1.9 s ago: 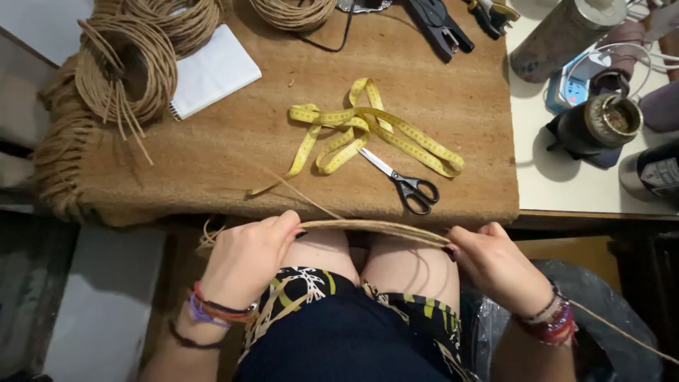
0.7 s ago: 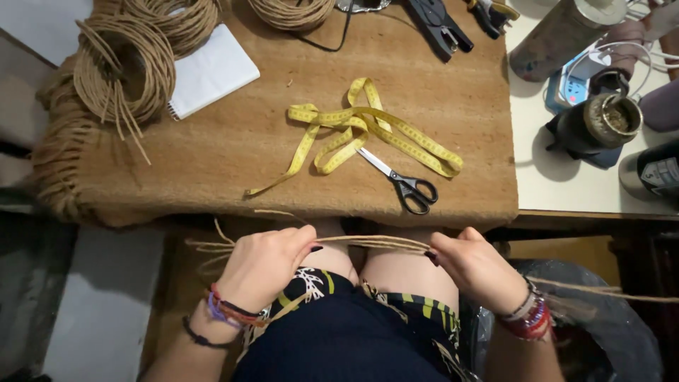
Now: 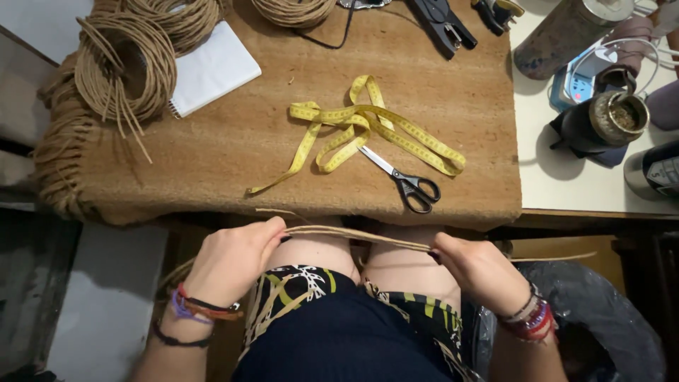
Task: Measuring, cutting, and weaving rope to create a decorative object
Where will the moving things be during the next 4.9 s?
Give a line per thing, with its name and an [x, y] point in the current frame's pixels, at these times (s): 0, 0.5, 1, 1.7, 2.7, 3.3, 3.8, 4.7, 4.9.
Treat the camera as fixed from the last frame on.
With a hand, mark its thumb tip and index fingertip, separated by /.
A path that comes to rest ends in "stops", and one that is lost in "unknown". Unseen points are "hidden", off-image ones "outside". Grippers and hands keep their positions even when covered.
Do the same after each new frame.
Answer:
bundle of tan rope strands: [359, 235] [368, 231] [316, 208] [334, 214] [361, 230] [359, 216] [360, 227] [360, 248] [369, 254]
black-handled scissors: [402, 178] [400, 177] [419, 182] [394, 254] [392, 236] [398, 160] stops
yellow measuring tape: [363, 124] [363, 124] [362, 125] [346, 143] stops
left hand: [281, 241]/[271, 242] [347, 248]/[351, 246] [298, 225]/[306, 229] [317, 228]/[325, 241] [350, 238]/[350, 251] [352, 227]/[352, 241] [357, 236]/[358, 250] [360, 256]/[355, 270] [359, 259]/[364, 258]
right hand: [433, 255]/[445, 259] [432, 198]/[425, 186] [430, 211]/[432, 178] [409, 280]/[384, 271] [384, 261]/[388, 252] [393, 228]/[366, 188] [387, 243]/[368, 205] [378, 270]/[359, 239] [390, 263]/[376, 238]

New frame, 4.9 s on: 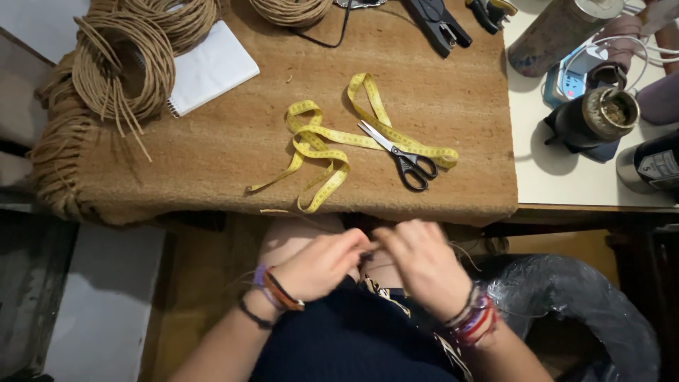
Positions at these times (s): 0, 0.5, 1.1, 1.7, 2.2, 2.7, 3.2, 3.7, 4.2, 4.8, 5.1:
bundle of tan rope strands: [370, 247] [377, 209] [367, 233] [385, 212] [444, 184] [428, 227] [383, 256] [374, 273] [367, 263] [366, 261] [434, 215]
left hand: [361, 252]/[366, 252] [319, 224]/[334, 224] [352, 272]/[350, 274] [369, 290]/[359, 289] [344, 254]/[336, 251] [306, 224]/[320, 214] [316, 230]/[319, 236] [338, 247]/[325, 249] [347, 271]/[339, 273] [342, 268]/[336, 276] [335, 248]/[342, 248]
right hand: [392, 256]/[377, 232] [429, 229]/[443, 248] [381, 254]/[380, 260] [358, 264]/[354, 251] [501, 208]/[490, 210] [518, 240]/[499, 251] [462, 272]/[339, 228] [427, 297]/[357, 258] [393, 281]/[373, 279] [408, 268]/[360, 267] [514, 245]/[493, 231]

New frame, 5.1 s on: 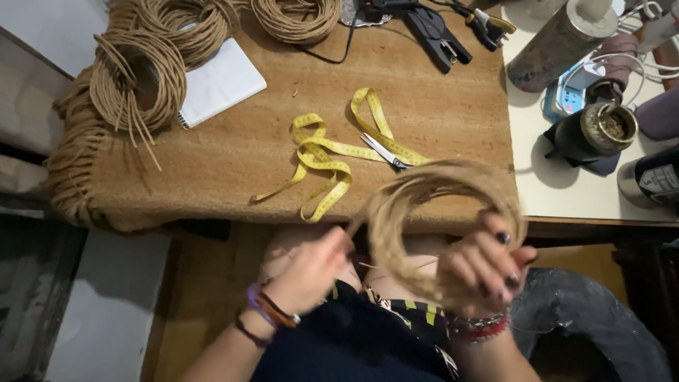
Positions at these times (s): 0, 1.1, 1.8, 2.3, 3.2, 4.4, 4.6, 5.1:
bundle of tan rope strands: [440, 225] [374, 239] [487, 208] [408, 267] [363, 288] [353, 221] [350, 226] [365, 228]
left hand: [342, 257]/[349, 257] [373, 305]/[353, 293] [356, 272]/[351, 270] [334, 227]/[334, 235] [384, 246]/[373, 251] [365, 253]/[366, 222] [373, 256]/[370, 245] [361, 278]/[378, 271]
right hand: [519, 255]/[499, 241] [384, 278]/[376, 257] [487, 249]/[478, 221] [446, 292]/[397, 227] [389, 338]/[374, 318] [383, 243]/[380, 224] [382, 251]/[378, 224] [393, 233]/[403, 207]

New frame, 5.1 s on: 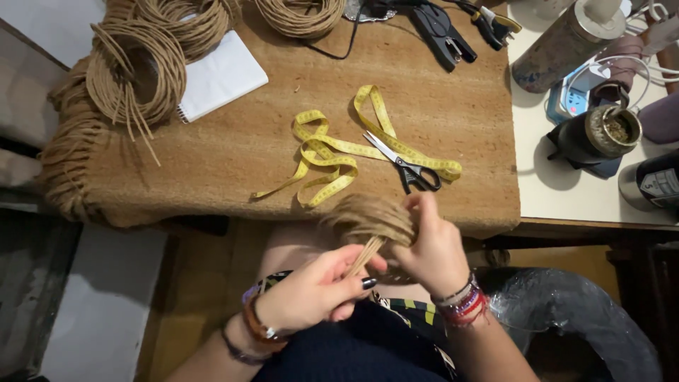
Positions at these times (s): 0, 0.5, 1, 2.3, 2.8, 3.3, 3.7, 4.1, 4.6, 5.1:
bundle of tan rope strands: [369, 230] [366, 294] [372, 279] [377, 226] [390, 251] [365, 273] [371, 220] [370, 223] [354, 225] [343, 219]
left hand: [364, 281]/[382, 274] [359, 218]/[329, 200] [356, 204]/[337, 200] [386, 263]/[379, 265] [330, 220]/[331, 229] [381, 218]/[389, 230] [377, 255]/[389, 234] [388, 257]/[382, 230] [384, 245]/[384, 223] [367, 256]/[361, 250]
right hand: [396, 236]/[407, 209] [388, 296]/[379, 253] [398, 275]/[383, 235] [407, 239]/[406, 207] [415, 253]/[406, 216] [406, 270]/[389, 230] [410, 234]/[408, 200] [405, 245]/[405, 212] [376, 261]/[395, 216] [413, 238]/[420, 239]

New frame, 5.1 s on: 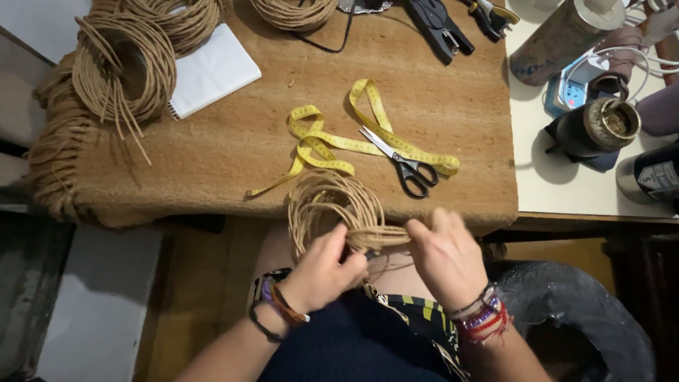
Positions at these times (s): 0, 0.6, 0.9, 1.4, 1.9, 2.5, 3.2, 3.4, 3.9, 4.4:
bundle of tan rope strands: [337, 218] [326, 210] [325, 209] [320, 206] [318, 198] stops
left hand: [363, 255]/[357, 249] [350, 252]/[341, 223] [364, 253]/[332, 207] [348, 248]/[350, 222] [329, 237]/[336, 211] [328, 221]/[295, 211] [358, 249]/[378, 231] [368, 258]/[379, 238] [357, 233]/[360, 227] [340, 213]/[348, 214]
right hand: [409, 236]/[416, 236] [412, 206]/[397, 210] [407, 183]/[391, 187] [401, 221]/[395, 236] [420, 221]/[412, 237] [418, 183]/[408, 182] [388, 183]/[382, 186] [380, 194]/[375, 195] [386, 210]/[376, 205] [359, 228]/[350, 224]

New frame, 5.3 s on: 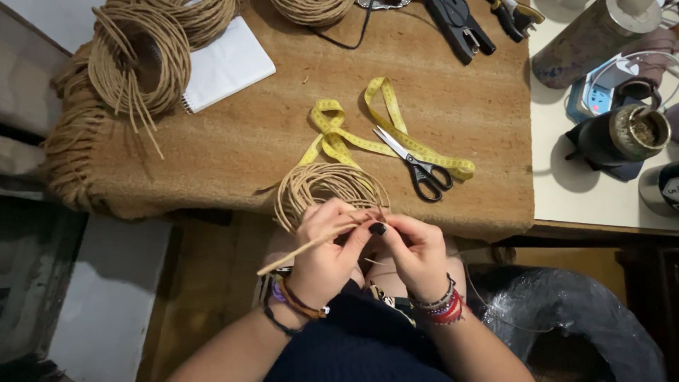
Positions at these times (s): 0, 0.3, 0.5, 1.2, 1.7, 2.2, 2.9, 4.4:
bundle of tan rope strands: [331, 195] [331, 195] [332, 194] [331, 192] [334, 193] [343, 205] [349, 204] [353, 204]
left hand: [374, 221]/[379, 213] [364, 217]/[378, 206] [365, 216]/[380, 201] [379, 219]/[380, 229] [377, 221]/[390, 218] [323, 198]/[361, 156] [338, 243]/[348, 199] [347, 238]/[354, 212]
right hand: [381, 225]/[374, 223] [378, 228]/[370, 230] [381, 224]/[373, 227] [393, 218]/[380, 221] [386, 231]/[372, 222] [389, 242]/[385, 240] [381, 233]/[384, 239] [376, 247]/[374, 247]

